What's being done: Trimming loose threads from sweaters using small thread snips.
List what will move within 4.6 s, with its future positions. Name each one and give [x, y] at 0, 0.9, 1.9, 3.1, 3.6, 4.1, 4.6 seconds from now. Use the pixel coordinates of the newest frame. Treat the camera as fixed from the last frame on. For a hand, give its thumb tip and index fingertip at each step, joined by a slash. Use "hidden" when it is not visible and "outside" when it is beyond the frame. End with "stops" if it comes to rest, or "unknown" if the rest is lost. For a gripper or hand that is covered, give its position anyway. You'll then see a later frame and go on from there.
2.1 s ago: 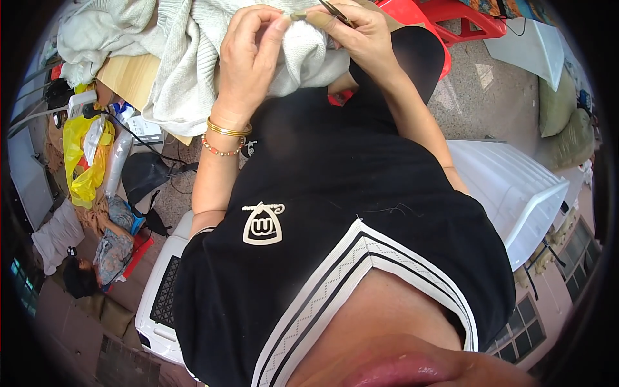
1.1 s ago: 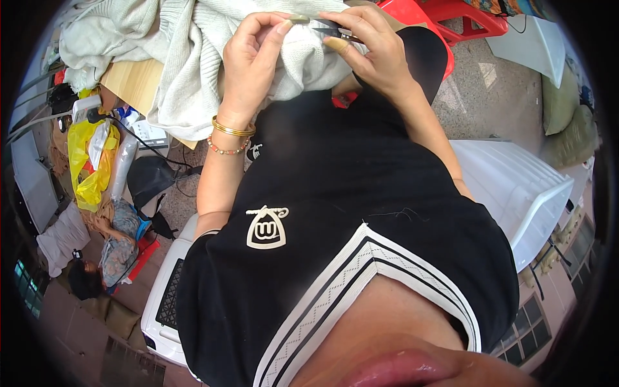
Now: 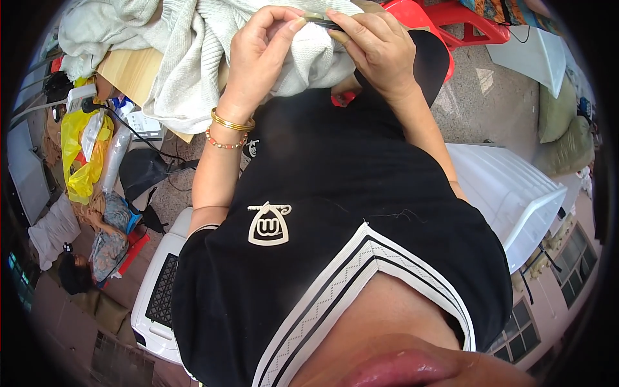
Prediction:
small dark thread snips: [327, 24] [328, 24] [367, 29] [336, 42] [341, 37] [322, 33] [320, 36]
off-white buttoned knit sweater: [288, 53] [293, 53] [278, 50] [252, 47] [255, 47] [284, 47] [286, 58]
left hand: [294, 25]/[300, 18] [303, 22]/[303, 17] [283, 67]/[279, 62] [294, 49]/[288, 39] [292, 37]/[293, 33] [291, 28]/[289, 25] [286, 30]/[288, 26]
right hand: [331, 34]/[329, 13] [334, 34]/[325, 8] [345, 29]/[341, 11] [314, 42]/[307, 31] [321, 42]/[313, 23] [330, 45]/[331, 17] [338, 42]/[321, 18]

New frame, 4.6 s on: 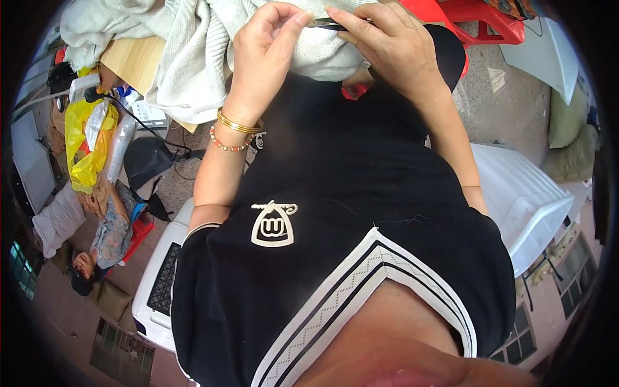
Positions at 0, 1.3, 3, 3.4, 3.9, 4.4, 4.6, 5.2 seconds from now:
small dark thread snips: [331, 24] [337, 32] [346, 3] [362, 12] [310, 34] [304, 42] [301, 43] [312, 41]
off-white buttoned knit sweater: [295, 46] [322, 50] [291, 49] [298, 57] [286, 63] stops
left hand: [295, 17]/[298, 14] [318, 19]/[320, 25] [235, 57]/[246, 50] [241, 45]/[252, 21] [243, 46]/[252, 20] [248, 41]/[258, 17] [248, 41]/[259, 18] [260, 38]/[261, 16]
right hand: [350, 31]/[332, 5] [362, 66]/[334, 26] [334, 22]/[328, 11] [328, 14]/outside [317, 55]/[300, 10] [313, 60]/[292, 20] [312, 55]/[292, 22] [313, 48]/[293, 14]

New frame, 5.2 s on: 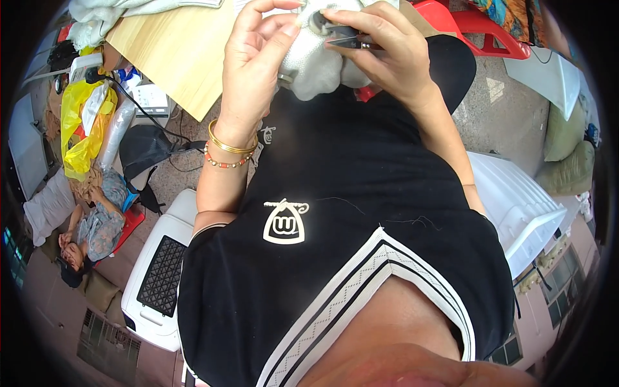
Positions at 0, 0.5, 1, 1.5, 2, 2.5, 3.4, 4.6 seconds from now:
small dark thread snips: [345, 38] [359, 24] [349, 18] [336, 40] [342, 17] [338, 12] [395, 21] [409, 26]
off-white buttoned knit sweater: [313, 53] [321, 52] [312, 53] [312, 54] [324, 43] [325, 38] [333, 47] [341, 44]
left hand: [287, 27]/[290, 5] [317, 33]/[307, 19] [300, 24]/[297, 18] [293, 13]/[290, 8] [306, 6]/[302, 6] [299, 10]/[296, 6] [304, 2]/outside [315, 40]/[311, 17]
right hand: [342, 45]/[331, 8] [338, 25]/[331, 10] [342, 33]/[338, 8] [340, 52]/[337, 21] [348, 36]/[353, 8] [347, 30]/[354, 4] [349, 32]/[352, 6] [386, 30]/[391, 26]

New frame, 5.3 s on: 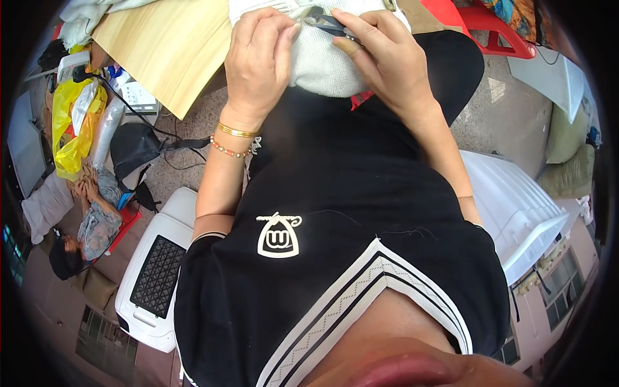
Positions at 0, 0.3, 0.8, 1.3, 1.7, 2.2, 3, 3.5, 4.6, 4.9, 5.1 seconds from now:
small dark thread snips: [335, 28] [334, 27] [335, 27] [324, 25] [337, 31] [377, 21] [373, 19] [378, 20] [349, 20] stops
off-white buttoned knit sweater: [319, 50] [321, 50] [322, 49] [325, 52] [322, 50] [336, 47] [340, 44] [334, 47] stops
left hand: [291, 27]/[288, 22] [293, 30]/[291, 13] [297, 30]/[295, 24] [305, 39]/[300, 33] [297, 39]/[296, 23] [332, 26]/[320, 11] [327, 17]/[320, 11] [327, 18]/[321, 13] [319, 18]/[312, 13] stops
right hand: [338, 43]/[333, 14] [338, 44]/[335, 16] [341, 45]/[338, 18] [329, 41]/[326, 18] [333, 39]/[323, 12] [349, 19]/[344, 3] [346, 12]/[343, 4] [356, 31]/outside [353, 32]/[354, 8] stops

